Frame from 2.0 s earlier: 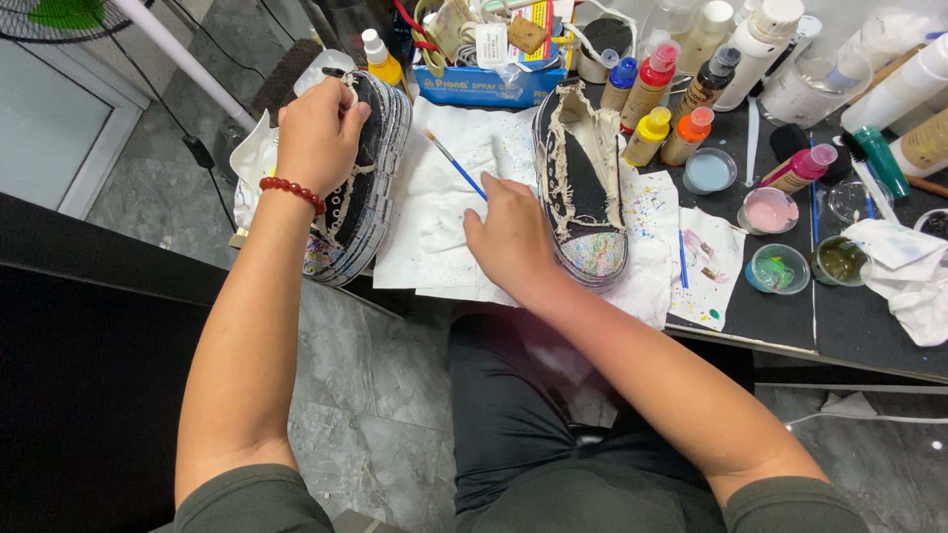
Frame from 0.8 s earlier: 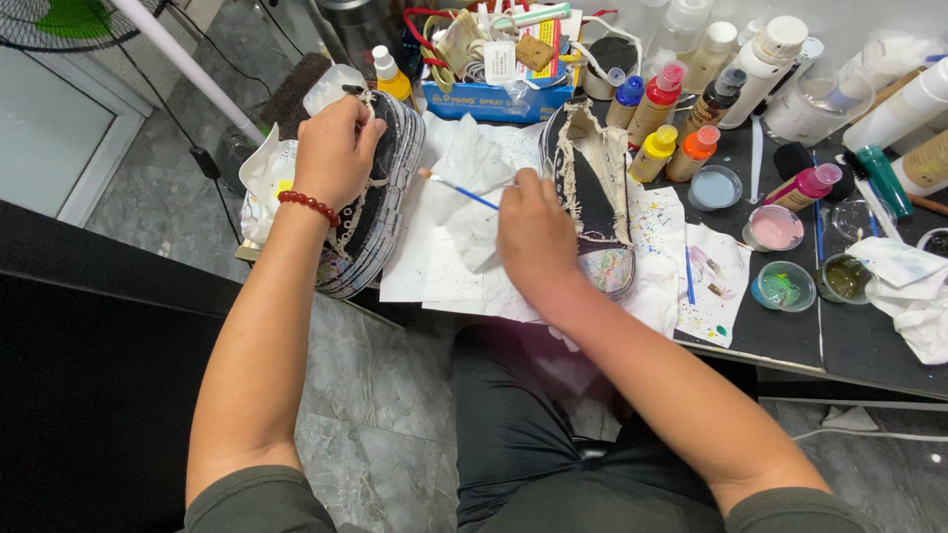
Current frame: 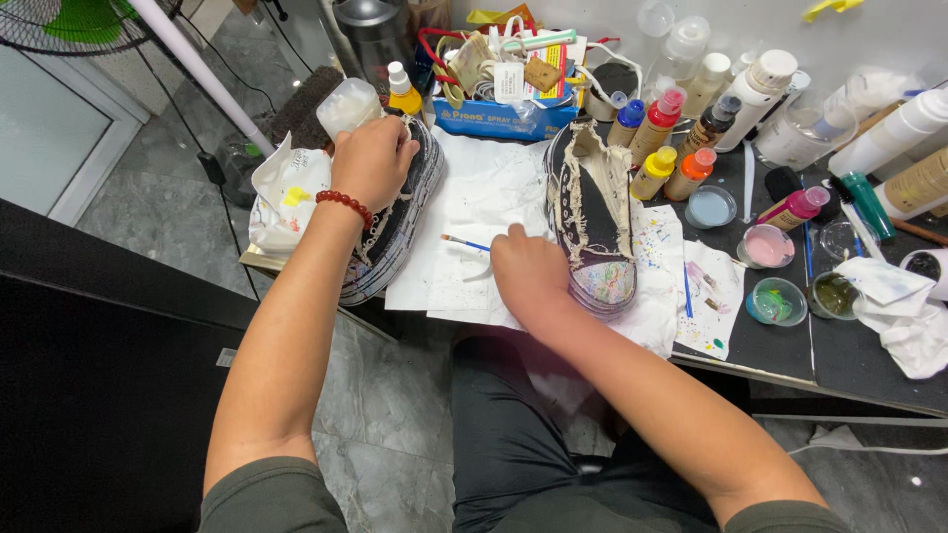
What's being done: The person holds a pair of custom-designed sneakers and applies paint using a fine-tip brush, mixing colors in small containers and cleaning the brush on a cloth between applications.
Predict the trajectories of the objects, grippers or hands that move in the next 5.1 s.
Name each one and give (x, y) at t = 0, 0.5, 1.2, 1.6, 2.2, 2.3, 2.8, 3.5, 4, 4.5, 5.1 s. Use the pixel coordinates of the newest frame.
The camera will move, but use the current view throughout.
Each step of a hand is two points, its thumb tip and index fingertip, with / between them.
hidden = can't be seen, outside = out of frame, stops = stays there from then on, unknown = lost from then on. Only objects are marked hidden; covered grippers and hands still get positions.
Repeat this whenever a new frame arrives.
blue fine-tip paintbrush: (490, 249) (480, 273) (709, 420) (846, 368) outside outside outside outside (927, 298) (936, 310) outside
black frayed sneaker with paint-splattered toe: (391, 215) (395, 206) (456, 218) stops
white paper tissue: (471, 271) (460, 267) (492, 256) stops
left hand: (415, 142)/(402, 145) (427, 150)/(419, 137) (530, 234)/(518, 180) (529, 224)/(517, 176) (568, 172)/(553, 142) (576, 148)/(558, 115) (542, 151)/(549, 132) (577, 256)/(564, 230) (780, 340)/(783, 319) (825, 324)/(821, 285) (847, 310)/(882, 250)
right hand: (507, 255)/(508, 257) (475, 281)/(472, 257) (692, 428)/(677, 404) (850, 384)/(844, 364) (932, 338)/(934, 330) (934, 326)/(944, 329) outside/(934, 366) outside (911, 283)/(905, 290) (917, 298)/(912, 300) outside/(945, 316)

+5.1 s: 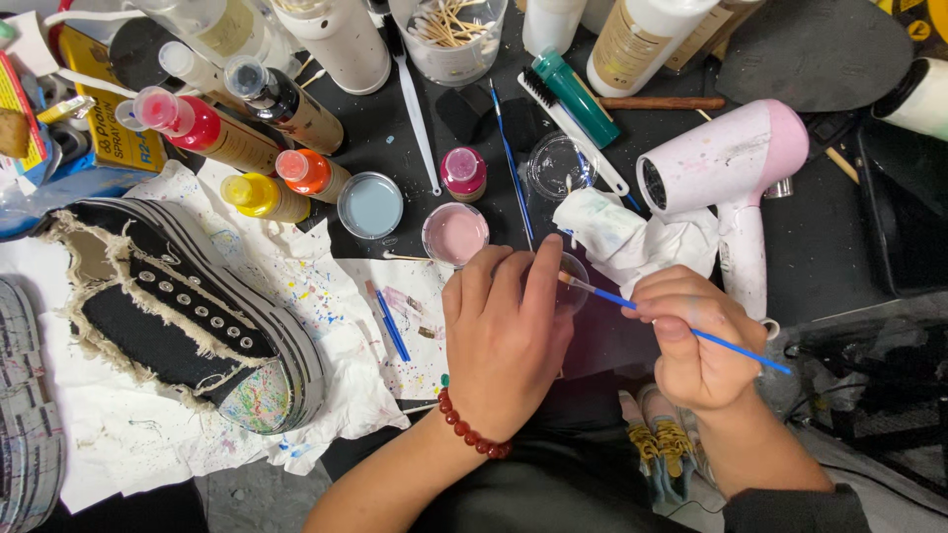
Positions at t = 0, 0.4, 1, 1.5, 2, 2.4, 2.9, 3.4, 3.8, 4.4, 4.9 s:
blue fine-tip paintbrush: (674, 324) (674, 508) outside outside outside outside outside outside outside (620, 532) outside
small clear cup of olive-green paint: (566, 284) (572, 413) (533, 496) (521, 496) (514, 488) (511, 486) (506, 489) (513, 482) stops
left hand: (557, 312)/(555, 238) (584, 434)/(505, 363) (551, 516)/(453, 466) (538, 526)/(439, 459) (530, 521)/(436, 440) (526, 511)/(435, 448) (521, 505)/(435, 452) (524, 506)/(446, 436) (523, 505)/(452, 429) (526, 505)/(460, 431) (527, 505)/(466, 424)
right hand: (663, 310)/(650, 303) (641, 491)/(644, 452) outside outside/(592, 531) outside outside (573, 530)/(577, 518) (578, 518)/(580, 503) (569, 513)/(572, 496) (581, 524)/(587, 502) (581, 519)/(593, 502)

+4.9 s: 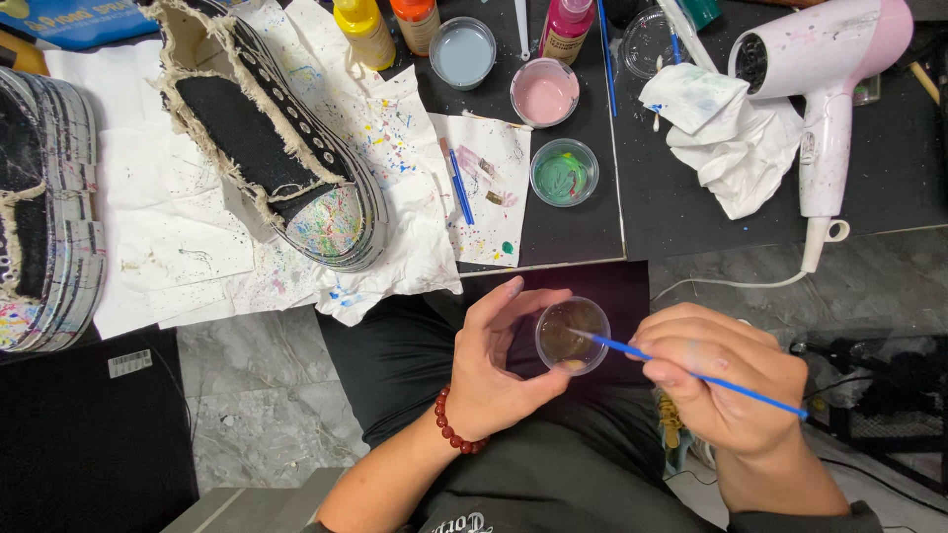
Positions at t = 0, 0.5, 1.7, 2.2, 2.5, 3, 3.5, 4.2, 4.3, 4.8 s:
blue fine-tip paintbrush: (687, 372) (742, 371) (670, 277) (447, 340) (391, 352) (379, 346) (486, 273) (477, 280) stops
small clear cup of olive-green paint: (572, 335) (584, 324) (655, 210) stops
left hand: (568, 372)/(522, 279) (586, 354)/(545, 266) (565, 311)/(548, 279) (442, 358)/(427, 329) (385, 359)/(369, 331) (350, 343)/(342, 313) (142, 62)/(125, 59) (202, 122)/(222, 78) (190, 105)/(226, 73) (245, 110)/(246, 47)
right hand: (651, 352)/(661, 341) (719, 355)/(713, 340) (677, 361)/(659, 323) (464, 363)/(449, 345) (404, 373)/(397, 358) (381, 355)/(388, 351) (486, 292)/(484, 294) (483, 297)/(476, 300) stops

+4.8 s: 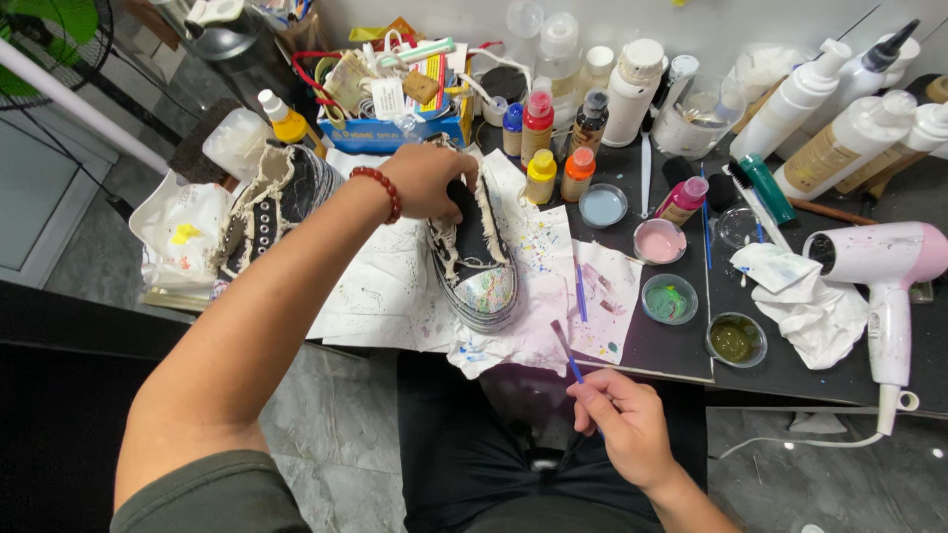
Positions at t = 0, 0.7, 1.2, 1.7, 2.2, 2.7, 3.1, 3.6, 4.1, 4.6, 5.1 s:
blue fine-tip paintbrush: (579, 378) (577, 380) (604, 369) (615, 335) (622, 335) (615, 338) (620, 359) (549, 365) (520, 342) (530, 321) (512, 349)
black frayed sneaker with paint-splattered toe: (470, 240) (470, 237) (467, 208) (431, 141) (366, 100) (401, 182) (464, 223) (452, 220) stops
left hand: (454, 220)/(468, 188) (451, 191)/(443, 198) (428, 152)/(426, 158) (366, 133)/(380, 106) (298, 101)/(304, 61) (359, 178)/(370, 159) (416, 214)/(425, 200) (491, 356)/(482, 328) (504, 350)/(496, 309) (515, 351)/(510, 329) (493, 353)/(489, 313)
right hand: (583, 390)/(572, 395) (581, 393)/(569, 401) (605, 374)/(590, 380) (614, 339)/(595, 346) (623, 335)/(604, 346) (616, 340)/(593, 348) (620, 365)/(599, 372) (546, 371)/(542, 365) (520, 348)/(521, 343) (528, 323)/(533, 328) (515, 352)/(515, 351)

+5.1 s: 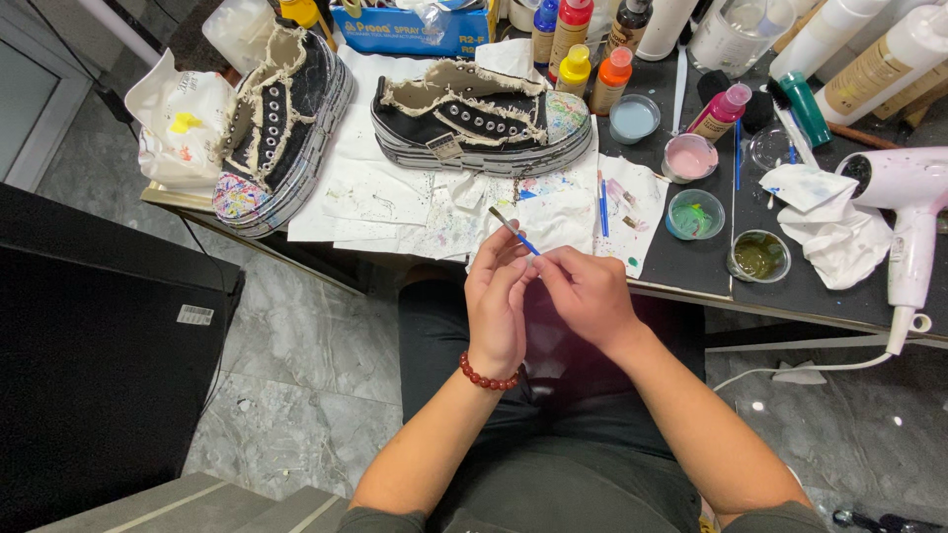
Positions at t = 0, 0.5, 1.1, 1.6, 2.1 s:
blue fine-tip paintbrush: (538, 256) (525, 249) (537, 250) (563, 227) (577, 256)
left hand: (519, 260)/(514, 223) (517, 266)/(501, 222) (518, 272)/(505, 226) (591, 318)/(565, 264) (570, 271)/(557, 221)
right hand: (541, 259)/(541, 260) (526, 251)/(528, 252) (537, 254)/(540, 254) (566, 234)/(569, 244) (573, 259)/(580, 257)

